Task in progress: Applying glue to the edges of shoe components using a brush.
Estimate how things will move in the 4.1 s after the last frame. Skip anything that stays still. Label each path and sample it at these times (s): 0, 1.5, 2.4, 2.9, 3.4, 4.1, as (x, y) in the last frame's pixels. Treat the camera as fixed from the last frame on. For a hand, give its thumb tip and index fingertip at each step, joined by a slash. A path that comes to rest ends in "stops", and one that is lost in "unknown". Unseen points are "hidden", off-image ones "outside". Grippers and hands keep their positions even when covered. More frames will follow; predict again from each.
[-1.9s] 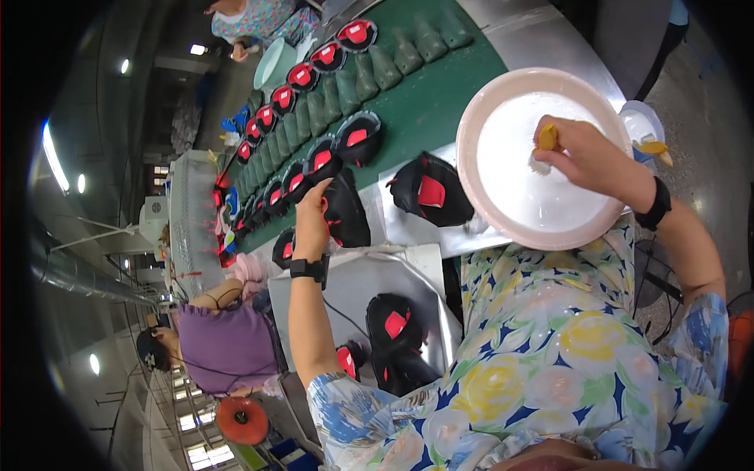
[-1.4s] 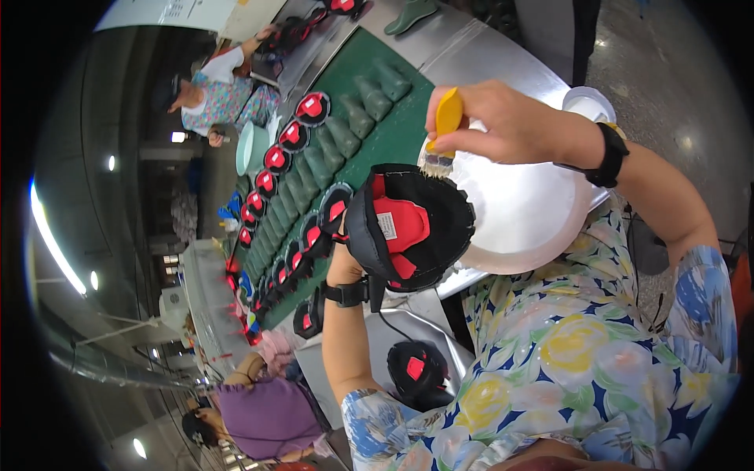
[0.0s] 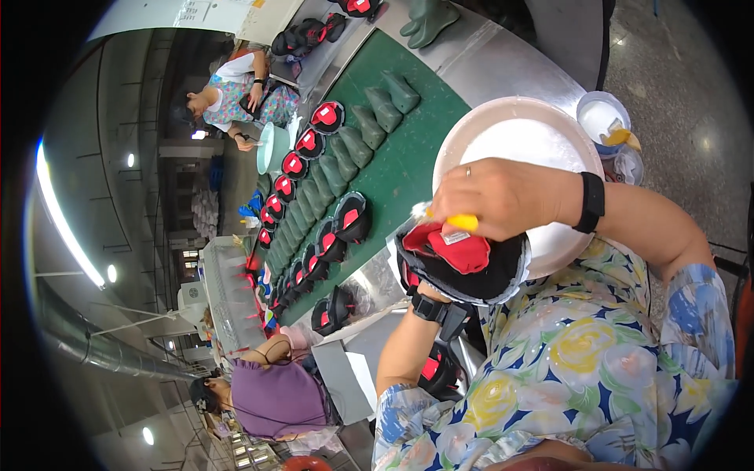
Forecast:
yellow-handled glue brush: (448, 219) (512, 190) (498, 204) (506, 214) (474, 151) (477, 173)
black shoe upper with red lining: (463, 257) (365, 205) (349, 213) stops
black shoe upper with red lining: (409, 274) (409, 274) (400, 266) (426, 268) (403, 253) (399, 217)
left hand: (464, 241)/(466, 224) (364, 222)/(357, 212) (417, 286)/(411, 276) (434, 283)/(435, 260) (365, 258)/(371, 238) (414, 240)/(389, 224)
right hand: (444, 246)/(439, 232) (512, 189)/(513, 183) (497, 212)/(500, 199) (506, 225)/(505, 211) (475, 168)/(477, 148) (465, 168)/(480, 161)

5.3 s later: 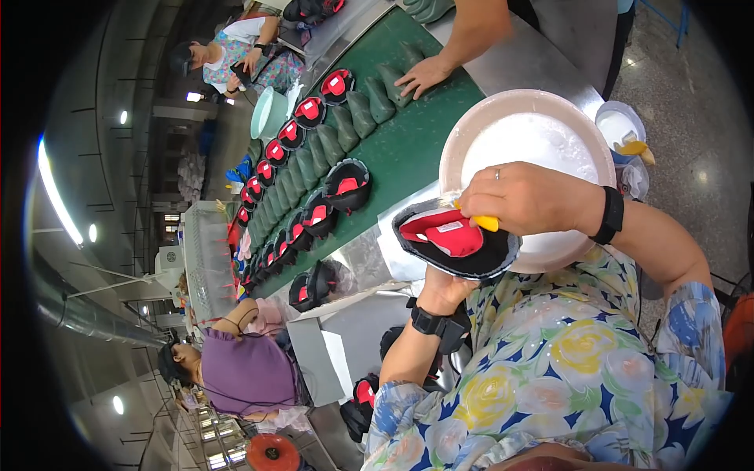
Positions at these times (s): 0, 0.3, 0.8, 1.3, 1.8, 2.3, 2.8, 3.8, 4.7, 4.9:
yellow-handled glue brush: (474, 215) (474, 191) (500, 160) (487, 153) (499, 211) (537, 143) (549, 163) (535, 181) (518, 121) (525, 128)
black shoe upper with red lining: (454, 239) (454, 242) (471, 239) (469, 223) (427, 193) (402, 177) (373, 167) stops
black shoe upper with red lining: (412, 355) (412, 355) (412, 355) (412, 355) (412, 355) (412, 355) (412, 355) (445, 296) (463, 192) (449, 176)
left hand: (444, 225)/(473, 216) (435, 220)/(462, 207) (431, 224)/(440, 201) (412, 206)/(416, 183) (403, 216)/(394, 194) (390, 199)/(381, 188) (355, 218)/(344, 211) (435, 330)/(448, 302) (448, 217)/(418, 185) (448, 205)/(413, 177)
right hand: (485, 225)/(474, 214) (479, 209)/(478, 191) (495, 174)/(499, 162) (488, 173)/(483, 150) (504, 216)/(506, 201) (535, 154)/(534, 145) (552, 162)/(548, 158) (532, 186)/(535, 176) (512, 133)/(523, 120) (514, 134)/(531, 128)

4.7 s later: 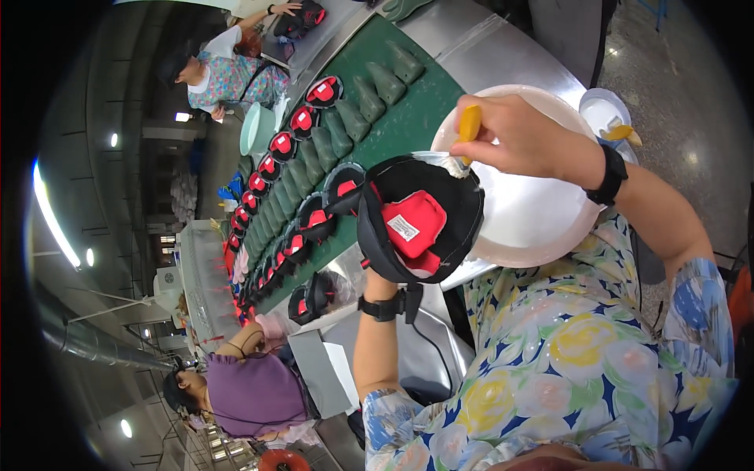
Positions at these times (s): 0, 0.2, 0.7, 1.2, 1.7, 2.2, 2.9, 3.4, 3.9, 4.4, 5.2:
yellow-handled glue brush: (467, 139) (478, 144) (479, 170) (460, 239) (476, 172) (473, 175) (509, 170) (487, 206) (535, 163) (543, 161) (516, 194)
black shoe upper with red lining: (419, 218) (402, 204) (390, 200) (467, 261) (437, 231) (455, 230) (430, 221) (409, 200) (358, 177) (346, 182) (346, 182)
black shoe upper with red lining: (369, 401) (369, 401) (369, 401) (369, 401) (369, 401) (369, 401) (369, 401) (369, 401) (369, 401) (387, 404) (404, 328)
left hand: (414, 239)/(381, 210) (412, 227)/(375, 203) (384, 212)/(350, 198) (459, 245)/(454, 215) (408, 225)/(436, 208) (423, 223)/(444, 206) (396, 227)/(390, 203) (401, 225)/(382, 214) (374, 202)/(350, 197) (385, 391)/(387, 394) (414, 322)/(401, 316)
right hand: (460, 154)/(473, 137) (465, 153)/(486, 142) (466, 174)/(474, 170) (457, 249)/(451, 233) (472, 188)/(476, 176) (473, 193)/(476, 175) (506, 189)/(507, 170) (493, 216)/(492, 202) (537, 167)/(535, 161) (548, 154)/(541, 151) (516, 202)/(513, 189)

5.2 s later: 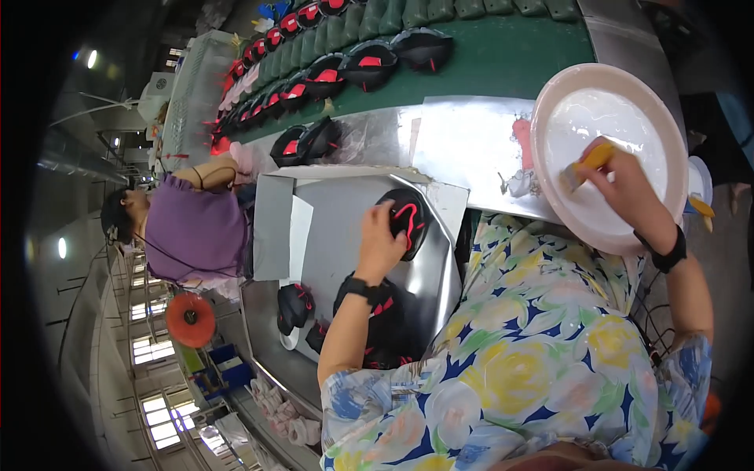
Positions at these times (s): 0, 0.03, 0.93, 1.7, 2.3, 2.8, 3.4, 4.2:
yellow-handled glue brush: (587, 166) (580, 171) (643, 107) (638, 138) (616, 126) (619, 143) (603, 145) (664, 163)
black shoe upper with red lining: (403, 223) (402, 224) (607, 107) (624, 151) (629, 178) (646, 169) (575, 75) hidden
left hand: (395, 225)/(386, 211) (395, 223)/(387, 208) (472, 125)/(465, 87) (501, 108)/(528, 114) (501, 124)/(530, 129) (459, 125)/(478, 105) (442, 104)/(433, 75) (372, 99)/(361, 88)
right hand: (583, 172)/(587, 160) (581, 179)/(585, 167) (635, 107)/(644, 110) (627, 151)/(641, 137) (609, 140)/(617, 127) (609, 156)/(617, 140) (596, 159)/(600, 147) (674, 161)/(670, 154)

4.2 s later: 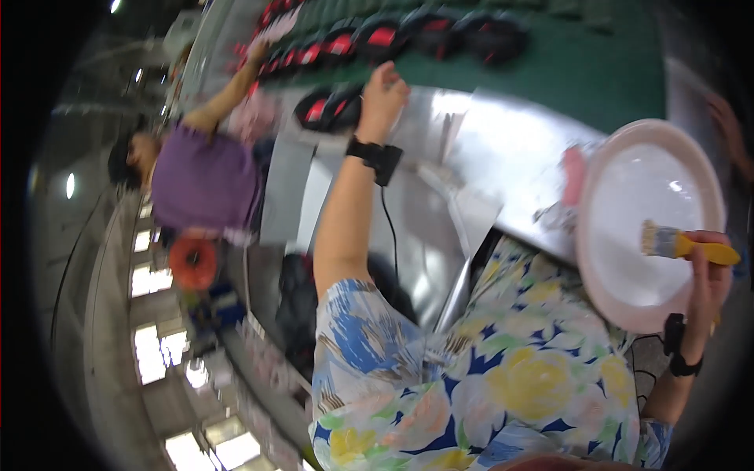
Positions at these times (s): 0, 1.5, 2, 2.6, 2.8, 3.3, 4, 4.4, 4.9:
yellow-handled glue brush: (688, 245) (666, 235) (700, 204) (673, 225) (679, 240) (605, 254) (652, 222) (667, 230) (682, 234)
black shoe upper with red lining: hidden (418, 202) (553, 177) (583, 138) (568, 130) (564, 241) (581, 215) (559, 214) (545, 183)
left hand: (403, 80)/(392, 65) (409, 207)/(406, 175) (520, 132)/(514, 93) (551, 123)/(549, 91) (549, 116)/(544, 68) (578, 212)/(596, 201) (588, 191)/(611, 212) (538, 162)/(566, 160) (512, 138)/(524, 110)
right hand: (698, 248)/(697, 238) (658, 240)/(671, 236) (687, 218)/(696, 203) (676, 221)/(667, 209) (675, 241)/(676, 227) (622, 261)/(616, 240) (637, 238)/(652, 224) (652, 241)/(663, 232) (667, 254)/(678, 243)

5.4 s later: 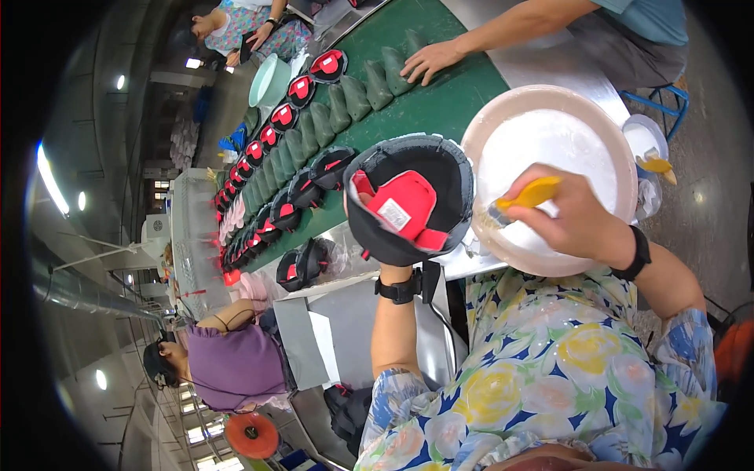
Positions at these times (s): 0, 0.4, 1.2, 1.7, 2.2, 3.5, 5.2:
yellow-handled glue brush: (523, 199) (530, 154) (588, 143) (570, 177) (580, 186) (532, 216) (560, 151)
black shoe upper with red lining: (409, 199) (413, 179) (358, 161) stops
black shoe upper with red lining: hidden hidden hidden hidden (410, 326) (464, 223) (459, 206)
black shoe upper with red laces: hidden hidden hidden hidden (345, 314) (398, 316) (398, 316)
left hand: (378, 205)/(360, 186) (387, 182)/(365, 168) (317, 295)/(309, 288) (372, 356)/(370, 351) (368, 309)/(364, 296) (459, 237)/(462, 211) (440, 188)/(449, 170)
right hand: (515, 216)/(518, 200) (522, 166)/(526, 151) (600, 133)/(592, 127) (577, 172)/(568, 162) (582, 184)/(579, 171) (538, 233)/(535, 220) (555, 167)/(559, 145)

